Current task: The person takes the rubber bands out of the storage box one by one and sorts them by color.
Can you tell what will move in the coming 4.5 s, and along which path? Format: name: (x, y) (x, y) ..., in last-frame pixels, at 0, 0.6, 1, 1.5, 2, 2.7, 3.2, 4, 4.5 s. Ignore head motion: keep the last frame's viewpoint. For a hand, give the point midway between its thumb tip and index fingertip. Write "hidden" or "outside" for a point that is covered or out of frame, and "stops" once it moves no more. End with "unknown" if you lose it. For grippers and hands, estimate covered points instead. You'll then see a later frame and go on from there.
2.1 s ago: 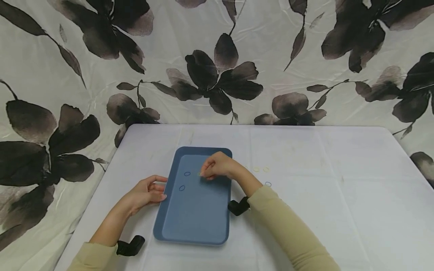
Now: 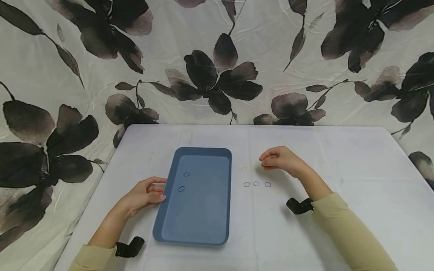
yellow rubber band: (260, 165) (270, 167) (274, 169) stops
right hand: (255, 161) (265, 166) (268, 168) (271, 166) (268, 154) (238, 146) (218, 151) (192, 163) (185, 170)

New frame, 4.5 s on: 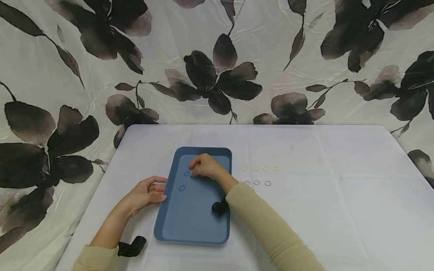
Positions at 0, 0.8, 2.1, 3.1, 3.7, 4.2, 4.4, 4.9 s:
blue rubber band: (187, 174) (186, 176) (193, 167) (211, 164) (224, 163) (237, 165) (240, 164) (250, 169)
right hand: (185, 170) (181, 175) (188, 166) (206, 163) (219, 161) (231, 163) (235, 163) (246, 168)

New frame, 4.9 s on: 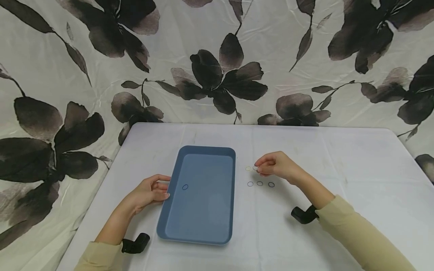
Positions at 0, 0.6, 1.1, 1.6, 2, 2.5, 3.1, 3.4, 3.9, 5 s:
blue rubber band: (254, 169) (270, 173) (278, 181) (280, 185) stops
right hand: (250, 168) (265, 173) (273, 180) (274, 183) (276, 182) (269, 170) (248, 162) (240, 160) (224, 159) (185, 178)

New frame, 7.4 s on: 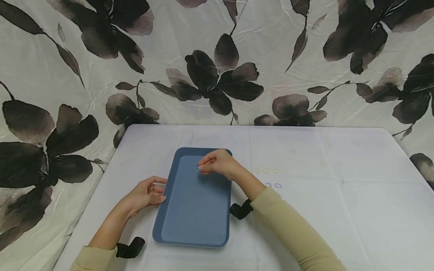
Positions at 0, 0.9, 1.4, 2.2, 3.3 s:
blue rubber band: (199, 167) (226, 160) (248, 160) (278, 170) (289, 185)
right hand: (193, 167) (221, 159) (244, 159) (274, 170) (282, 182)

